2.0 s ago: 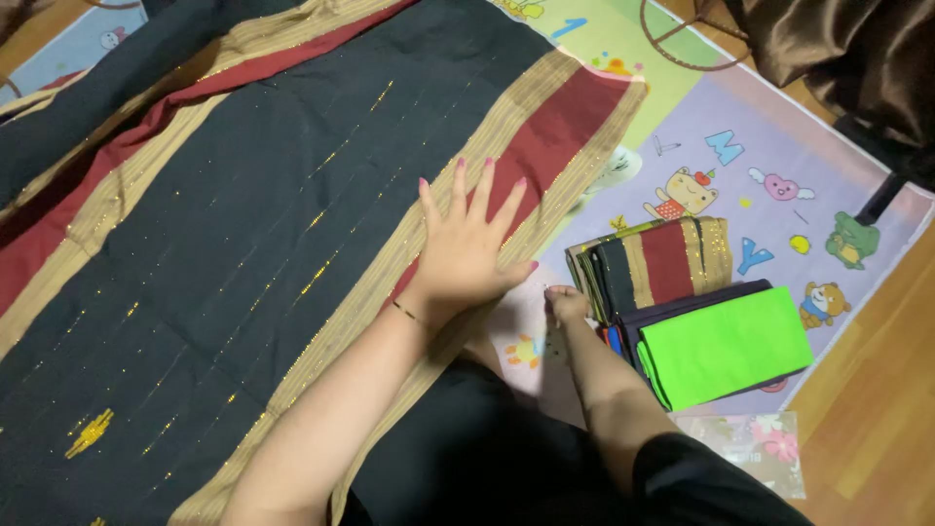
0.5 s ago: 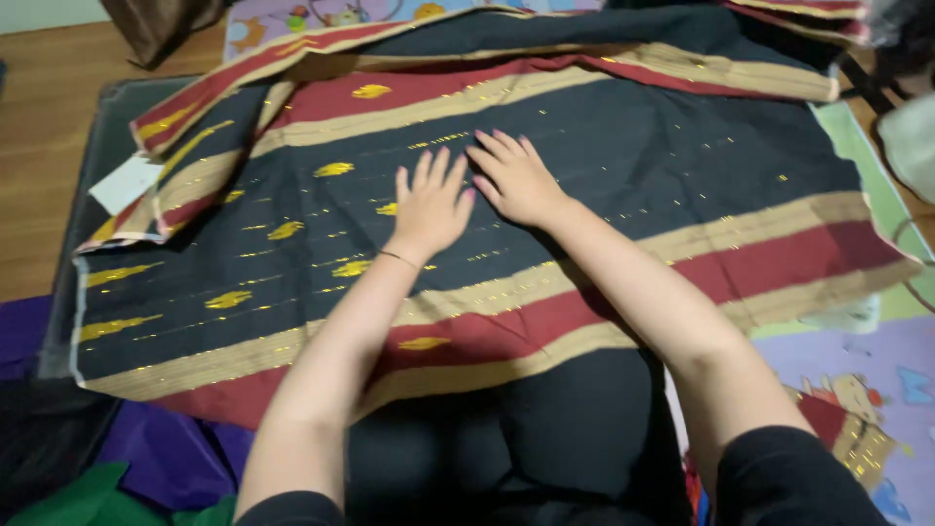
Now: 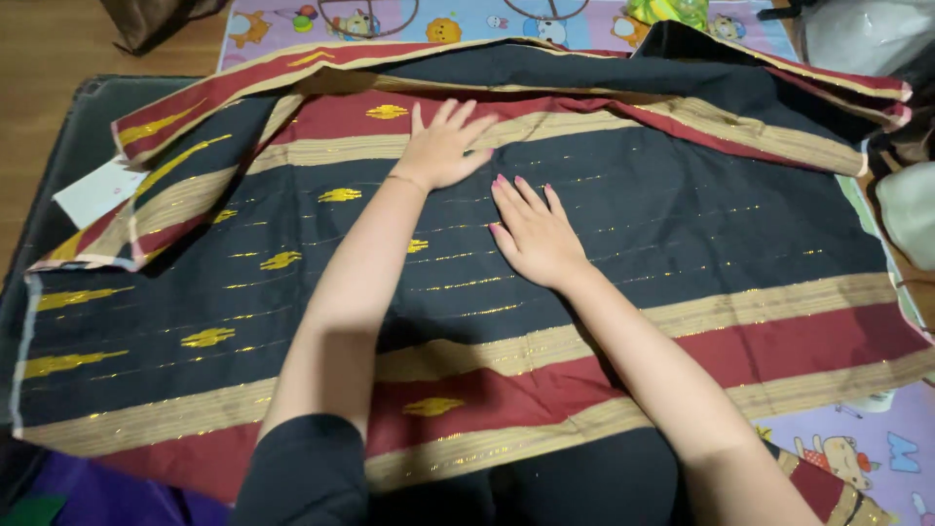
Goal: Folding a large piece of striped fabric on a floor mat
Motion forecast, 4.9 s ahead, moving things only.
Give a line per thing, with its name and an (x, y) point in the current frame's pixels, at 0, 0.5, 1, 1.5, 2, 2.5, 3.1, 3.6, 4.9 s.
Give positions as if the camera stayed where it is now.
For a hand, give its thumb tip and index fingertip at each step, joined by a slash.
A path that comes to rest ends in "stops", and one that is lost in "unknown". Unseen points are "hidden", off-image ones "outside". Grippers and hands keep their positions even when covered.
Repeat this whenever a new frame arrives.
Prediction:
large black, red and gold striped fabric: (467, 248) (457, 236) (461, 242) (463, 241) (483, 232) (494, 234) (489, 248) (475, 232) (489, 272)
left hand: (490, 153)/(491, 122) (477, 116)/(463, 68) (267, 154)/(222, 126) (440, 171)/(433, 134) (400, 174)/(383, 144) (498, 181)/(494, 146) (492, 208)/(487, 169) (350, 224)/(330, 192) (326, 458)/(356, 405)
right hand: (493, 225)/(495, 187) (482, 228)/(486, 183) (484, 224)/(487, 183) (489, 223)/(490, 184) (494, 217)/(497, 180) (502, 164)/(505, 133) (537, 186)/(539, 148) (667, 228)/(684, 200) (720, 429)/(692, 385)

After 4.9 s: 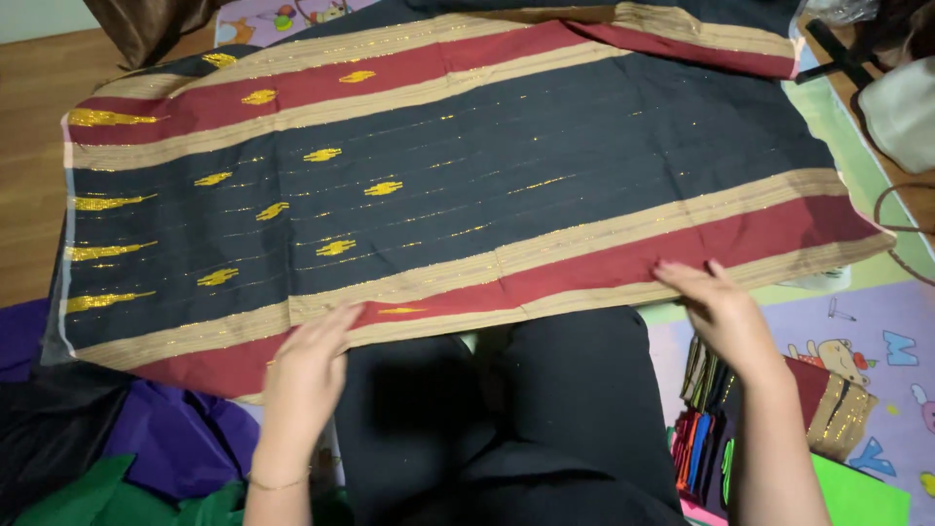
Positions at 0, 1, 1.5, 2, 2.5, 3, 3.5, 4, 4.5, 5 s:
large black, red and gold striped fabric: (460, 183) (452, 183) (420, 183) (415, 181) (458, 154) (461, 147) (462, 142) (459, 133) stops
left hand: (334, 353)/(355, 304) (164, 386)/(133, 432) (129, 357)/(134, 332) (191, 312)/(96, 274) (382, 220)/(403, 172) (454, 228)/(459, 227) (481, 195)/(488, 180) (473, 176)/(473, 163) (467, 181)/(482, 159) (474, 178)/(465, 177)
right hand: (687, 310)/(657, 271) (825, 246)/(846, 249) (645, 198)/(633, 133) (535, 241)/(523, 204) (536, 217)/(526, 204) (517, 221)/(505, 205) (490, 199)/(500, 175) (488, 160)/(495, 178) (479, 183)/(481, 176) (471, 198)/(481, 196)

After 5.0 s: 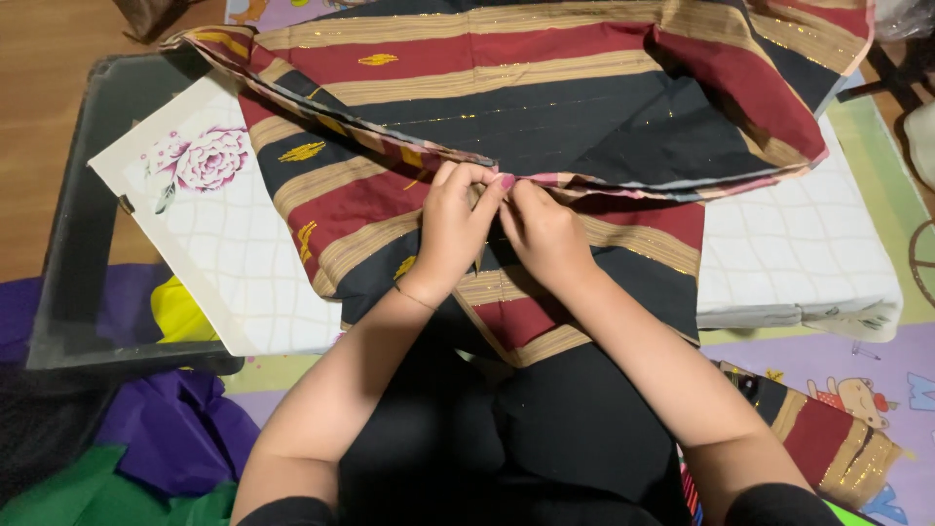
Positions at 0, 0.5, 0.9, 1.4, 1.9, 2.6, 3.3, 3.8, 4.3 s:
left hand: (507, 184)/(497, 181) (509, 187)/(513, 201) (503, 194)/(504, 184) (491, 188)/(496, 168) (493, 184)/(489, 142) (589, 396)/(544, 352) (532, 354)/(537, 353) (544, 420)/(540, 387) (514, 40)/outside
right hand: (501, 203)/(513, 202) (505, 198)/(517, 201) (504, 206)/(509, 191) (500, 214)/(505, 204) (496, 208)/(508, 198) (503, 48)/(499, 32) unknown

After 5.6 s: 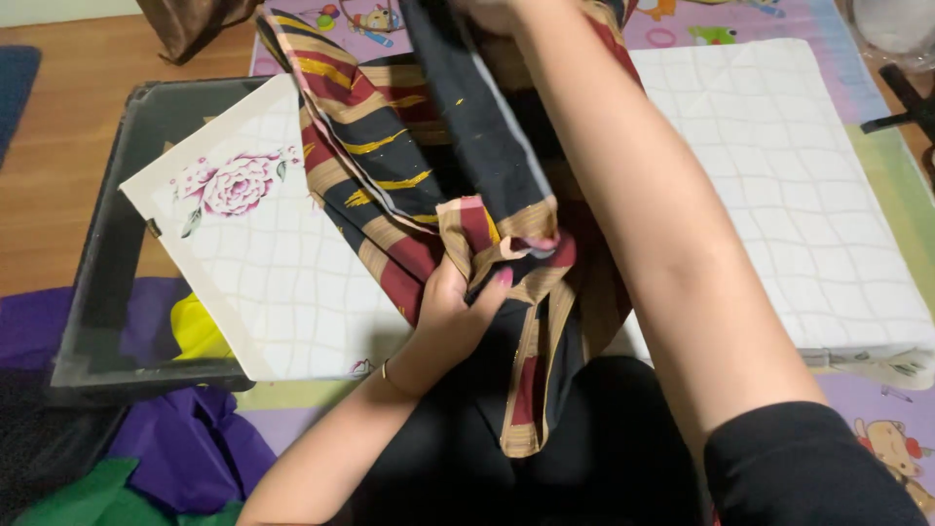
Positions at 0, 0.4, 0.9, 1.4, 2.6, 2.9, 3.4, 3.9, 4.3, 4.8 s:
large black, red and gold striped fabric: (467, 175) (489, 173) (475, 164) (480, 145) (495, 194) (490, 217) (500, 218) (498, 214) (493, 224) (493, 230)
left hand: (512, 285)/(487, 229) (382, 221)/(377, 192) (322, 124)/(282, 95) (268, 91)/(299, 85) (258, 301)/(273, 287) (233, 353)/(253, 367) (273, 372)/(281, 372) (324, 304)/(293, 313) (242, 333)/(234, 348) (300, 351)/(277, 375)
right hand: outside/(446, 11) (590, 165)/(633, 101) (538, 320)/(544, 303) (635, 253)/(656, 202) (752, 316)/(742, 243) (793, 352)/(780, 312) (765, 371)/(733, 329) (765, 377)/(735, 338) (809, 368)/(806, 339) (665, 256)/(652, 226)

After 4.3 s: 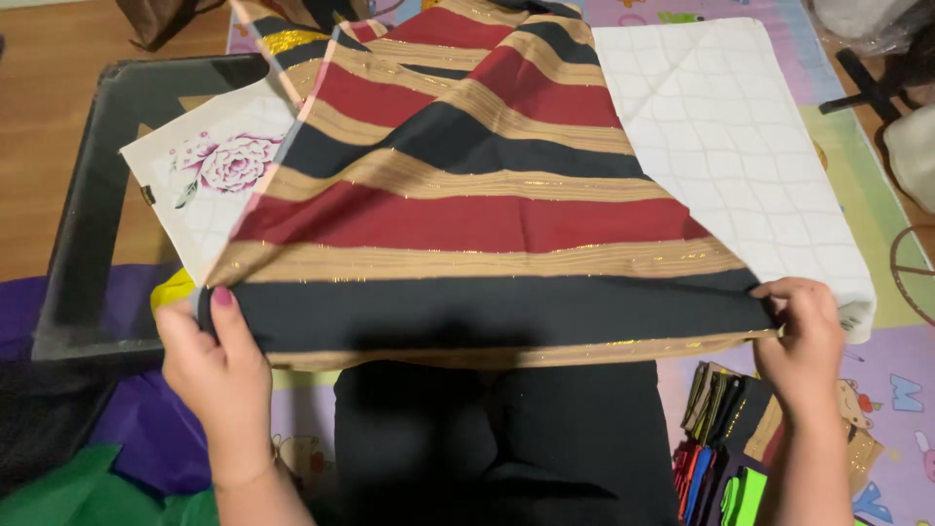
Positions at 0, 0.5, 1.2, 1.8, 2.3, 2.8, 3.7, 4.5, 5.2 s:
large black, red and gold striped fabric: (467, 190) (469, 199) (484, 184) (488, 182) (476, 191) (503, 179) (486, 170) (485, 166) (479, 155)
left hand: (222, 297)/(214, 313) (281, 319)/(258, 343) (355, 39)/(338, 36) outside (291, 57)/(278, 25) outside (373, 314)/(383, 277) (285, 317)/(308, 259) (279, 302)/(252, 291)
right hand: (767, 323)/(763, 295) (627, 210)/(615, 182) (412, 253)/(389, 196) (417, 259)/(386, 215) (418, 260)/(391, 222) (420, 252)/(394, 212) (547, 337)/(527, 297) (467, 344)/(456, 275) (368, 255)/(339, 221)

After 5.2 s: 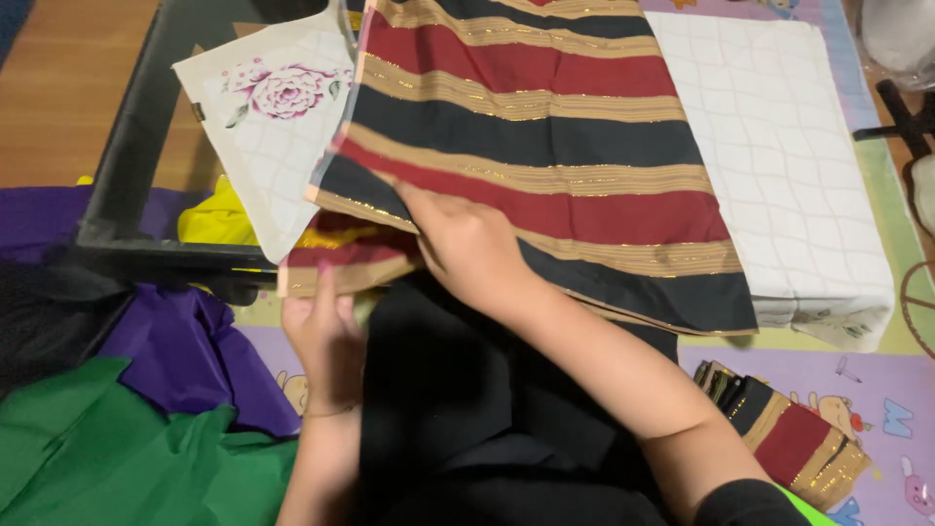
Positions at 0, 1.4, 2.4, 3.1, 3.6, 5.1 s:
large black, red and gold striped fabric: (533, 146) (521, 150) (524, 166) (519, 173) (527, 182) (503, 170)
left hand: (323, 263)/(296, 249) (310, 236)/(310, 231) (262, 221)/(269, 214) (290, 315)/(280, 285) (467, 139)/(447, 80) outside
right hand: (420, 227)/(397, 190) (504, 241)/(474, 220) (772, 302)/(790, 255) (776, 354)/(757, 333) (696, 105)/(709, 100) (688, 106)/(689, 108)

